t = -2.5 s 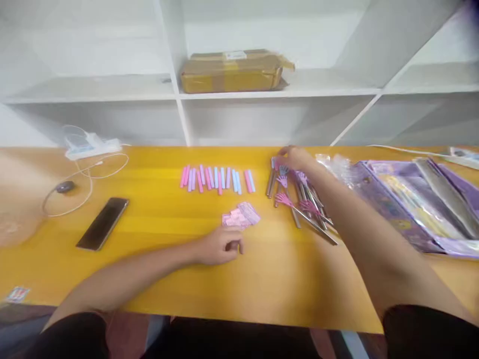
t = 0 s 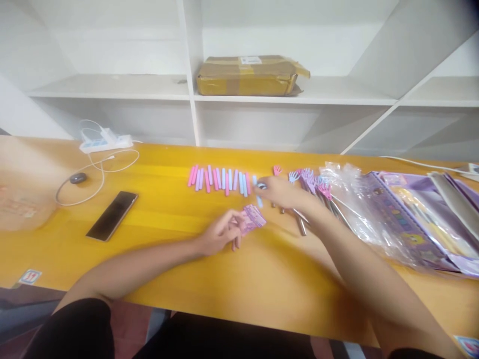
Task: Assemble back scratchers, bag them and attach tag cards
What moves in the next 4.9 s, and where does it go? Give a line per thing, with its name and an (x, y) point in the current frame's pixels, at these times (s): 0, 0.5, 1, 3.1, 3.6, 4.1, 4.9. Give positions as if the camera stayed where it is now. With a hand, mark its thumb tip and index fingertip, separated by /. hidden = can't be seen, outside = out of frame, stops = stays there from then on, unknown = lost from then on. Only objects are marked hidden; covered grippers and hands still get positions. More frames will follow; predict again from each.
blue-claw telescopic back scratcher: (264, 187) (259, 213) (301, 228) (253, 230) (254, 236) (237, 233) (246, 177)
light blue handle sleeve: (257, 192) (219, 254) (233, 246) hidden hidden hidden (275, 183)
left hand: (241, 230)/(243, 224) (244, 224)/(237, 234) (242, 267)/(245, 246) unknown
right hand: (253, 188)/(260, 196) (238, 214)/(256, 220) (387, 194)/(364, 220) (262, 218)/(262, 231) (259, 221)/(259, 236) (247, 275)/(229, 232) (274, 185)/(283, 194)

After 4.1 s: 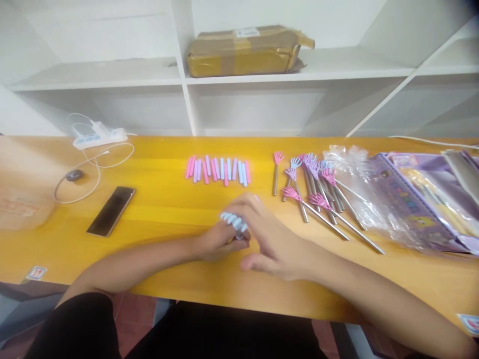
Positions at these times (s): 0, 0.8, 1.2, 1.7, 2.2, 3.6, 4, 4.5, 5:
blue-claw telescopic back scratcher: (236, 224) (245, 166) (267, 171) (256, 175) (285, 116) (259, 160) (248, 154) (254, 162) (253, 161)
light blue handle sleeve: hidden (276, 171) hidden hidden hidden (228, 162) (232, 156) (237, 162) (237, 161)
right hand: (244, 268)/(226, 224) (274, 172)/(283, 182) (247, 199)/(252, 193) (281, 171)/(268, 165) (428, 103)/(407, 116) (298, 149)/(302, 154) (265, 155)/(270, 158) (264, 158)/(272, 167) (278, 161)/(276, 168)

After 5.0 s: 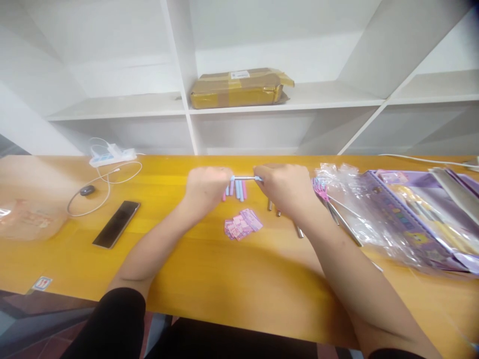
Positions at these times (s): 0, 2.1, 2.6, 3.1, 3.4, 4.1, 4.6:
blue-claw telescopic back scratcher: (245, 178) (295, 135) (292, 137) (245, 165) (236, 159) (239, 159) (241, 159)
light blue handle sleeve: (231, 178) (131, 140) (142, 141) hidden hidden hidden hidden
left hand: (219, 184)/(218, 190) (134, 135)/(125, 149) (142, 145)/(137, 151) (208, 170)/(214, 175) (209, 163)/(214, 168) (214, 144)/(215, 164) (216, 145)/(215, 164)

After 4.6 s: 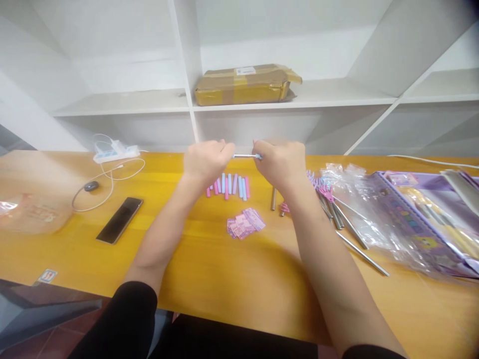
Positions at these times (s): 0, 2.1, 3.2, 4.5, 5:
blue-claw telescopic back scratcher: (245, 157) (253, 138) (247, 162) (248, 161) (248, 146)
light blue handle sleeve: hidden (148, 138) (232, 162) (230, 163) (236, 160)
long clear plastic bag: hidden hidden hidden (374, 199) (458, 104)
left hand: (221, 142)/(219, 161) (140, 144)/(139, 148) (216, 167)/(219, 172) (226, 169)/(222, 176) (248, 177)/(244, 161)
right hand: (259, 150)/(256, 155) (350, 137)/(357, 145) (260, 159)/(257, 163) (368, 188)/(395, 189) (473, 126)/(471, 123)

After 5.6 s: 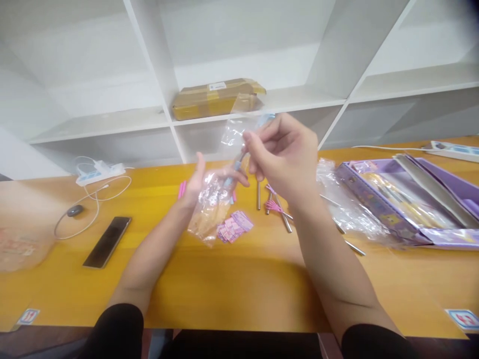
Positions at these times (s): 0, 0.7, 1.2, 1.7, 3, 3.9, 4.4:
blue-claw telescopic back scratcher: (245, 150) (222, 144) (215, 173) (237, 146) (240, 161) (237, 156) (228, 155)
light blue handle sleeve: (233, 174) (230, 181) (226, 187) (244, 173) hidden hidden hidden
long clear plastic bag: (223, 175) (208, 148) (162, 175) (204, 154) (193, 145) (207, 149) (198, 146)
left hand: (209, 150)/(238, 186) (227, 167)/(218, 182) (173, 132)/(176, 165) (214, 173)/(219, 154) (203, 144)/(201, 146) (218, 152)/(219, 154) (224, 156)/(224, 159)
right hand: (238, 131)/(244, 140) (215, 148)/(218, 161) (198, 197)/(201, 191) (218, 160)/(225, 164) (236, 160)/(260, 175) (230, 155)/(234, 153) (221, 158)/(235, 137)

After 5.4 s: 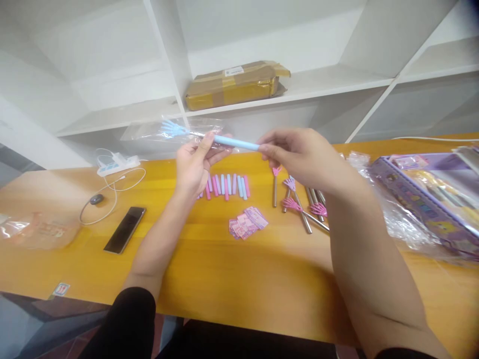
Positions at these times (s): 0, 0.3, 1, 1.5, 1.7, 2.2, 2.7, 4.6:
blue-claw telescopic back scratcher: (202, 136) (200, 137) (197, 139) (205, 143) (203, 145) (191, 150) (183, 144) (209, 108)
light blue handle sleeve: (237, 144) (237, 139) (236, 135) (238, 139) (236, 140) (224, 149) (217, 153) (224, 140)
long clear plastic bag: (172, 131) (170, 134) (165, 141) (157, 148) (173, 147) (178, 151) (171, 140) (197, 89)
left hand: (216, 129)/(218, 136) (215, 129)/(219, 135) (213, 129)/(220, 133) (219, 138)/(220, 136) (228, 142)/(231, 143) (244, 153)/(244, 156) (252, 165)/(248, 173) (249, 172)/(245, 156)
right hand: (253, 148)/(257, 154) (254, 141)/(256, 141) (248, 134)/(252, 134) (250, 136)/(256, 137) (251, 140)/(258, 137) (237, 155)/(248, 153) (240, 159)/(239, 161) (234, 163)/(243, 163)

